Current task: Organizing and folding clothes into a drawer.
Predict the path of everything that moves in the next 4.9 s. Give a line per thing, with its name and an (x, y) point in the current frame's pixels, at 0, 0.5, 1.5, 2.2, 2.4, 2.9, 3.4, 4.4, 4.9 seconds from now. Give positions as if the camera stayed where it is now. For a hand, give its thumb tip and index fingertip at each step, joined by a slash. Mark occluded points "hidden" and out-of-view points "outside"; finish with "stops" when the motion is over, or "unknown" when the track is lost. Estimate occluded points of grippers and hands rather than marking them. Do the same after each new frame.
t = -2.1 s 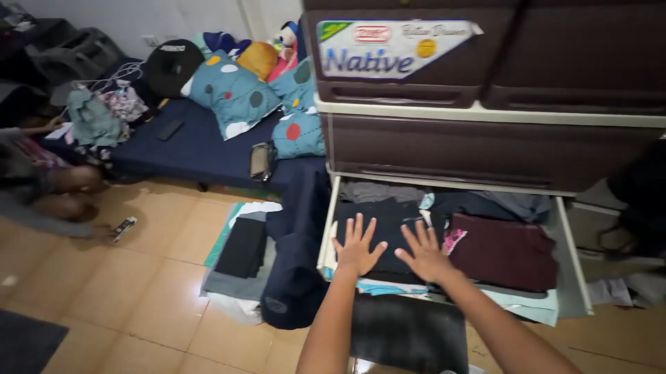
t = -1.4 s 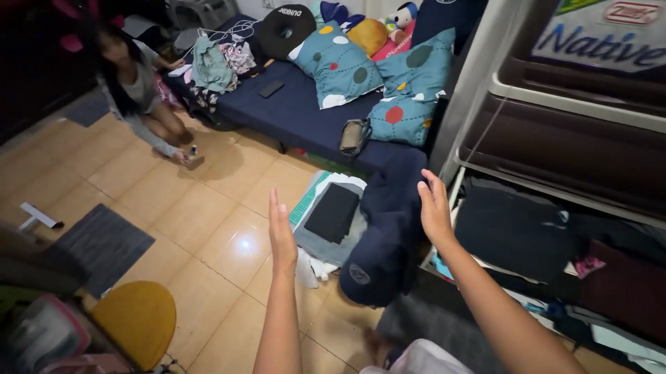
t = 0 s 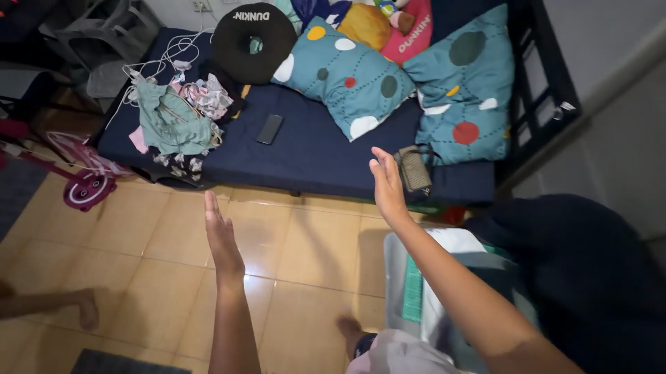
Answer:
gray heart-print shorts: hidden hidden hidden hidden hidden hidden (236, 110) (220, 22) (233, 31)
mint green garment: (175, 122) (175, 122) (222, 121) (229, 155) (228, 158) (211, 139) (207, 110) (173, 74) (207, 95)
bunch of plastic hangers: hidden hidden (251, 129) (253, 134) (242, 129) (232, 117) (211, 88) outside outside
left hand: (208, 214)/(207, 193) (175, 149)/(176, 141) (212, 109)/(203, 102) (218, 144)/(221, 135) (217, 144)/(218, 138) (214, 136)/(214, 135) (170, 97)/(174, 95) (224, 40)/(221, 26) (157, 37)/(165, 41)
right hand: (373, 161)/(372, 150) (306, 102)/(306, 97) (267, 121)/(273, 117) (253, 125)/(259, 125) (241, 132)/(253, 125) (239, 132)/(240, 131) (254, 115)/(252, 114) (269, 2)/outside (292, 19)/(292, 13)

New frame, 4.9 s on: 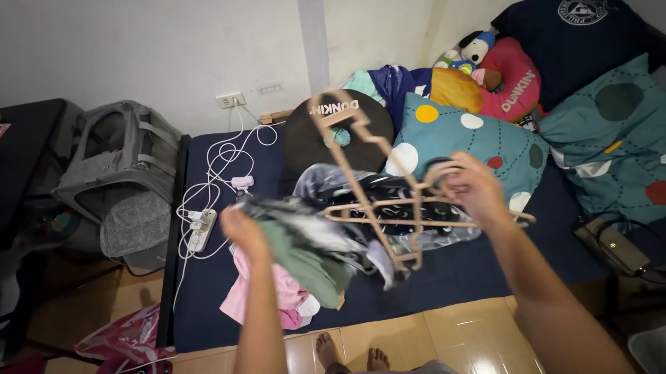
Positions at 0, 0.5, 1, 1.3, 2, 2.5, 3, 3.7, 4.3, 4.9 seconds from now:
pink cow-print shorts: (320, 228) (320, 228) (320, 228) (320, 228) (320, 228) (320, 228) (334, 246) (380, 208) (353, 231) (388, 187)
black and white leaf-print shorts: (299, 209) (299, 209) (299, 209) (299, 209) (299, 209) (299, 209) (299, 209) (299, 209) (289, 241) (384, 162)
gray heart-print shorts: (359, 197) (384, 217) (346, 225) (344, 241) (288, 271) (300, 286) (314, 313) (314, 323) (314, 340) (320, 319)
mint green garment: (307, 260) (266, 272) (303, 264) (270, 274) (241, 312) (259, 311) (250, 313) (245, 347) (258, 351) (255, 336)
pink satin garment: (260, 291) (260, 291) (260, 291) (260, 291) (260, 291) (280, 164) (279, 206) (283, 266) (289, 274) (297, 252)
bunch of plastic hangers: (395, 197) (371, 211) (360, 246) (356, 216) (382, 225) (372, 221) stops
left hand: (236, 209)/(243, 209) (355, 231)/(338, 215) (275, 177)/(279, 182) (342, 248)/(344, 247) (255, 249)/(254, 260) (283, 237)/(275, 231) (286, 264)/(282, 263) (296, 331)/(295, 320) (313, 331)/(313, 326) (314, 303)/(309, 303)
right hand: (452, 181)/(449, 173) (451, 186)/(450, 180) (447, 219)/(439, 207) (443, 182)/(434, 162) (426, 243)/(423, 242) (418, 244)/(441, 242) (346, 261)/(344, 251) (336, 212)/(339, 210) (321, 241)/(320, 235) (429, 171)/(436, 160)

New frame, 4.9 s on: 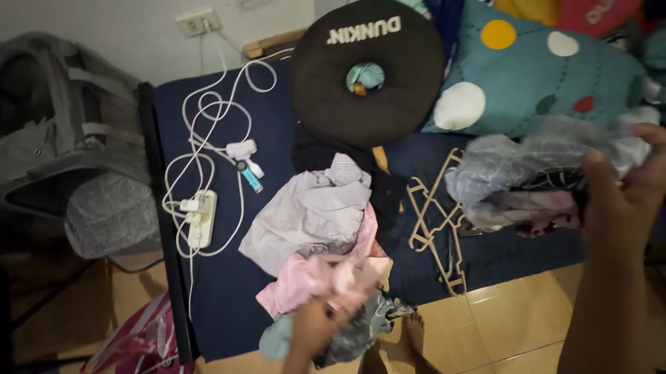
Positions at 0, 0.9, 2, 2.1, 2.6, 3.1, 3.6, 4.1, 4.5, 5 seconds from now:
pink cow-print shorts: (526, 213) (486, 220) (488, 178) (483, 174) (509, 230) outside outside hidden hidden hidden
black and white leaf-print shorts: (536, 166) (465, 191) (489, 135) (486, 136) (494, 195) outside outside outside outside outside
gray heart-print shorts: (359, 327) (345, 309) (300, 328) (271, 326) (262, 283) (377, 326) outside outside outside outside
mint green garment: (278, 338) (264, 289) hidden hidden hidden hidden hidden hidden hidden hidden
black garment: (338, 154) (351, 160) (439, 117) (438, 113) (446, 156) (550, 326) outside outside outside hidden
pink satin garment: (328, 275) (316, 234) (244, 307) (210, 311) (235, 216) (322, 188) stops
striped garment: (310, 213) (305, 187) (152, 314) (88, 322) (207, 169) hidden hidden hidden hidden hidden
left hand: (349, 310)/(340, 303) (312, 227)/(303, 226) outside outside/(206, 371) (184, 230)/(185, 209) (374, 255)/(387, 239) outside outside outside outside
right hand: (594, 157)/(620, 133) (391, 178)/(408, 160) (522, 100)/(525, 99) (526, 94)/(531, 95) (528, 134)/(527, 133) outside outside outside outside unknown

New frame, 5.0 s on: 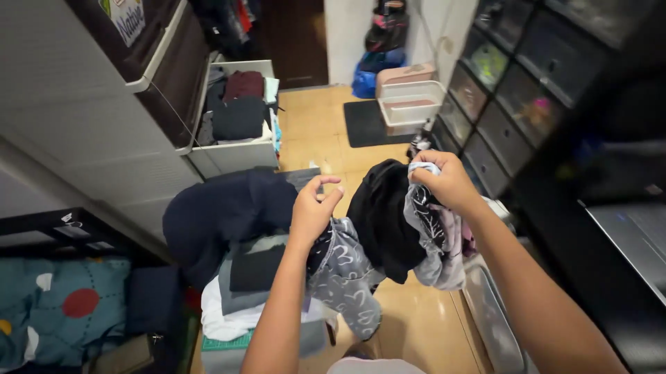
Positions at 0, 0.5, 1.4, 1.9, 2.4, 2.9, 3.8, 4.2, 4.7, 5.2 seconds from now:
pink cow-print shorts: (453, 244) (428, 136) (279, 235) (282, 236) (286, 175) (301, 118) (305, 73) (304, 55) (300, 37) (304, 40)
black and white leaf-print shorts: (427, 223) (403, 141) (247, 252) (251, 249) (249, 237) stops
gray heart-print shorts: (343, 278) (358, 191) (286, 270) (299, 288) (281, 279) stops
mint green garment: hidden hidden (233, 316) (248, 330) (237, 318) stops
black garment: (383, 218) (369, 146) (221, 258) (216, 245) (213, 237) (213, 237) (213, 237) hidden hidden hidden
left hand: (340, 191)/(338, 184) (342, 124)/(338, 121) (190, 244)/(190, 247) (231, 256)/(220, 259) (231, 225)/(217, 231) (295, 108)/(286, 107) (295, 57)/(297, 60) (299, 53)/(287, 55) (294, 51)/(291, 58) (291, 20)/(283, 21)
right hand: (413, 175)/(414, 177) (387, 105)/(387, 108) (218, 220)/(224, 224) (237, 238)/(231, 222) (237, 164)/(243, 168) (254, 93)/(262, 102) (290, 59)/(283, 60) (291, 45)/(290, 50) (284, 3)/outside (288, 30)/(282, 33)

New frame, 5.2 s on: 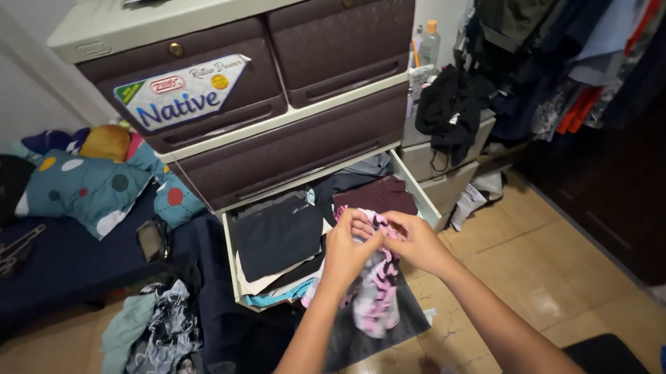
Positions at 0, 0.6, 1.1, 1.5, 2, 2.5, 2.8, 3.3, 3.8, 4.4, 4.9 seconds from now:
pink cow-print shorts: (373, 275) (361, 222) (398, 240) (374, 242) (394, 253) (392, 226) (397, 220) (391, 202) (372, 178) (407, 170) (390, 147)
left hand: (387, 236)/(373, 225) (322, 173)/(341, 172) (359, 222)/(365, 217) (343, 272)/(344, 262) (374, 283)/(358, 292) (355, 246)/(350, 214) (370, 243)/(361, 237) (302, 200)/(293, 194) (281, 174)/(273, 170) (381, 186)/(369, 152) (335, 134)/(333, 119)
right hand: (379, 239)/(378, 231) (392, 221)/(385, 223) (390, 231)/(377, 230) (422, 249)/(420, 249) (446, 201)/(441, 197) (444, 205)/(445, 192) (449, 187)/(436, 176) (439, 146)/(431, 135) (457, 91)/(457, 87) (424, 134)/(417, 118) (426, 97)/(421, 69)

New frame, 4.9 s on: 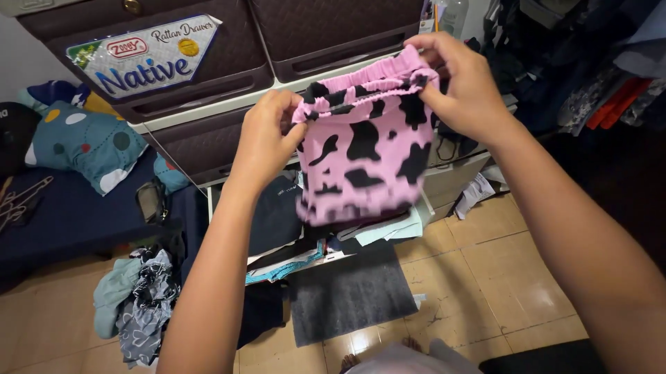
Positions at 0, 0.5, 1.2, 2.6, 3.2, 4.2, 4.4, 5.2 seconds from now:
pink cow-print shorts: (364, 145) (369, 205) (361, 177) (358, 201) (358, 186) stops
black and white leaf-print shorts: (155, 280) (155, 280) (155, 280) (155, 280) (155, 280) (156, 267) (154, 270) (144, 251)
left hand: (304, 125)/(301, 106) (357, 252)/(359, 242) (326, 185)/(316, 172) (355, 195)/(345, 177) (234, 210)/(226, 199) (159, 285)/(148, 275) (151, 277)/(141, 274) (121, 266)/(127, 264)
right hand: (416, 87)/(412, 50) (428, 226)/(420, 214) (394, 158)/(391, 142) (369, 190)/(368, 170) (324, 183)/(321, 162) (155, 252)/(159, 249) (141, 239)/(155, 236) (120, 212)/(116, 212)

